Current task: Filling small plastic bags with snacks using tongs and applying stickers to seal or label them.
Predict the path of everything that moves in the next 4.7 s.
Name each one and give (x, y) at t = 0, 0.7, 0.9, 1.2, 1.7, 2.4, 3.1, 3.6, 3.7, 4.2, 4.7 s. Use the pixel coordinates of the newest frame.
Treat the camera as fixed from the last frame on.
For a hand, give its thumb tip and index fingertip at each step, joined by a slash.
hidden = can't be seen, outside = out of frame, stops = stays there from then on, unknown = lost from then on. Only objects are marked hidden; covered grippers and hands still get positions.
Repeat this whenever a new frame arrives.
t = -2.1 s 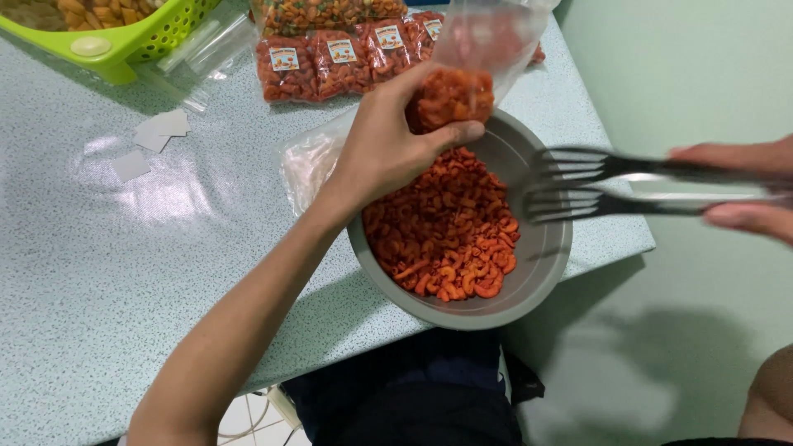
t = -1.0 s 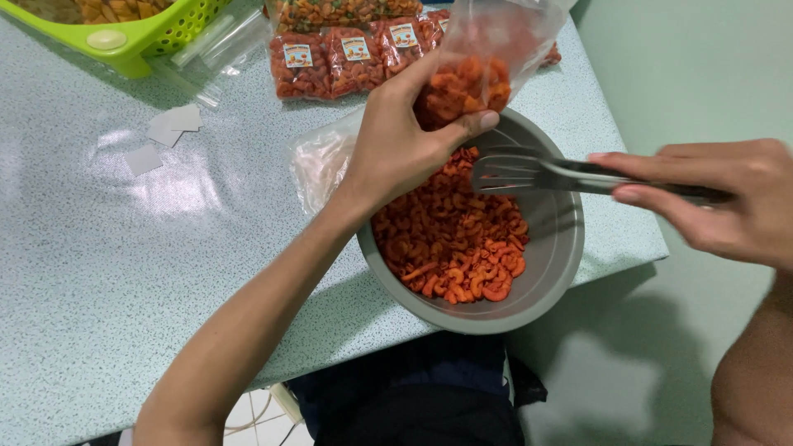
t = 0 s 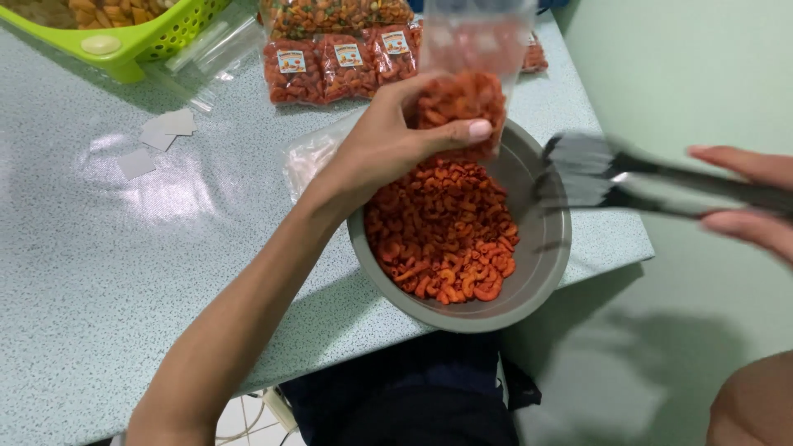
metal tongs: (688, 188) (552, 213) (552, 213) (552, 213) (552, 213) (552, 213) (552, 213) (552, 213) (552, 213) (544, 203) (526, 202)
clear plastic bag of red snacks: (468, 81) (518, 127) (526, 138) (521, 138) (526, 112) (488, 102) (503, 113) (518, 144) (513, 144) (457, 82) (463, 88)
left hand: (487, 139)/(486, 105) (509, 206)/(510, 116) (514, 204)/(517, 89) (501, 135)/(505, 129) (502, 126)/(497, 68) (501, 126)/(503, 112) (499, 173)/(491, 121) (489, 186)/(499, 148) (489, 185)/(498, 144) (473, 132)/(456, 83) (479, 134)/(464, 91)
right hand: (664, 231)/(655, 160) (565, 94)/(563, 81) (551, 104)/(551, 111) (541, 111)/(530, 114) (532, 119)/(547, 119) (523, 111)/(528, 107) (717, 80)/(701, 53) (588, 91)/(618, 91) (666, 110)/(635, 58) (550, 217)/(540, 175) (515, 220)/(514, 176)

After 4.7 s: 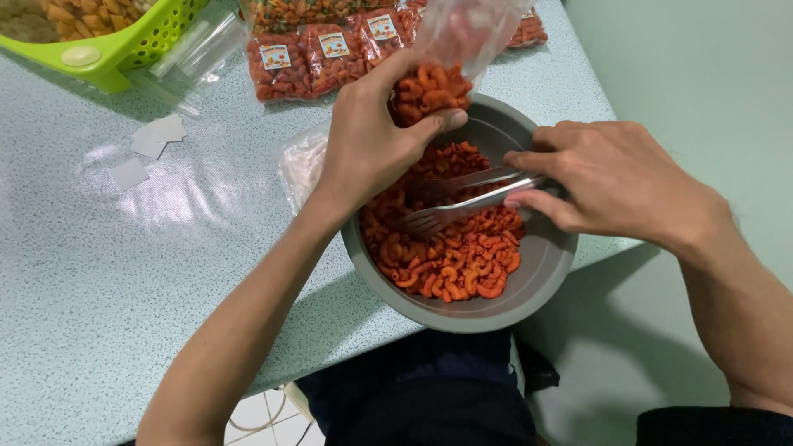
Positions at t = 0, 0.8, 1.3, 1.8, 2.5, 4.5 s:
metal tongs: (520, 187) hidden hidden (751, 89) (527, 164) (657, 180)
clear plastic bag of red snacks: (446, 68) (483, 103) (478, 108) (449, 65) stops
left hand: (467, 117)/(447, 72) (467, 162)/(464, 115) (469, 166)/(470, 119) (473, 128)/(461, 62) (464, 124)/(443, 79) (463, 130)/(446, 89)

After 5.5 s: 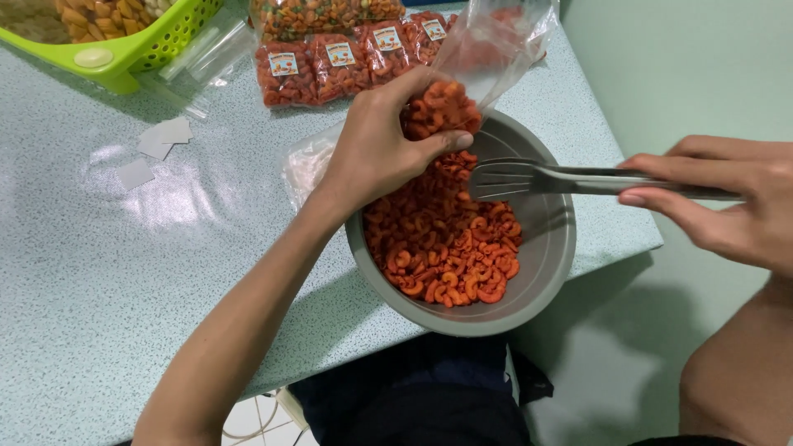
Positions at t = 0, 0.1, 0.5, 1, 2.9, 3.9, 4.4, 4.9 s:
metal tongs: (607, 181) (650, 172) (649, 179) (649, 189) (666, 177) (563, 209) stops
clear plastic bag of red snacks: (462, 82) (466, 83) (475, 104) (489, 114) (450, 83) (522, 129) (526, 123) (513, 125)
left hand: (473, 141)/(455, 98) (473, 143)/(453, 98) (470, 158)/(465, 111) (469, 155)/(461, 115) (471, 137)/(457, 77) (508, 206)/(505, 95) (510, 183)/(508, 132) (498, 177)/(500, 130)
right hand: (624, 194)/(621, 168) (695, 191)/(682, 163) unknown

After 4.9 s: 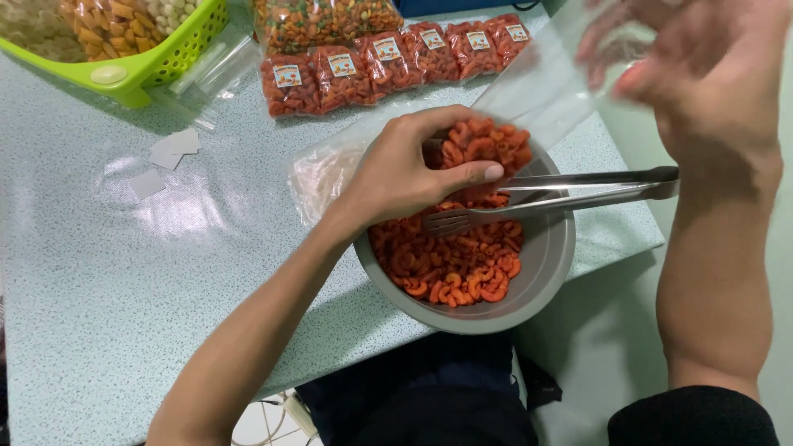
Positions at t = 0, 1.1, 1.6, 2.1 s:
clear plastic bag of red snacks: (511, 124) (502, 148) (522, 116) hidden
left hand: (498, 174)/(498, 129) (514, 186)/outside (511, 155)/(500, 79) (449, 85)/(441, 52)
right hand: (599, 91)/(615, 33) (497, 251)/(498, 101) (497, 179)/(508, 92) unknown

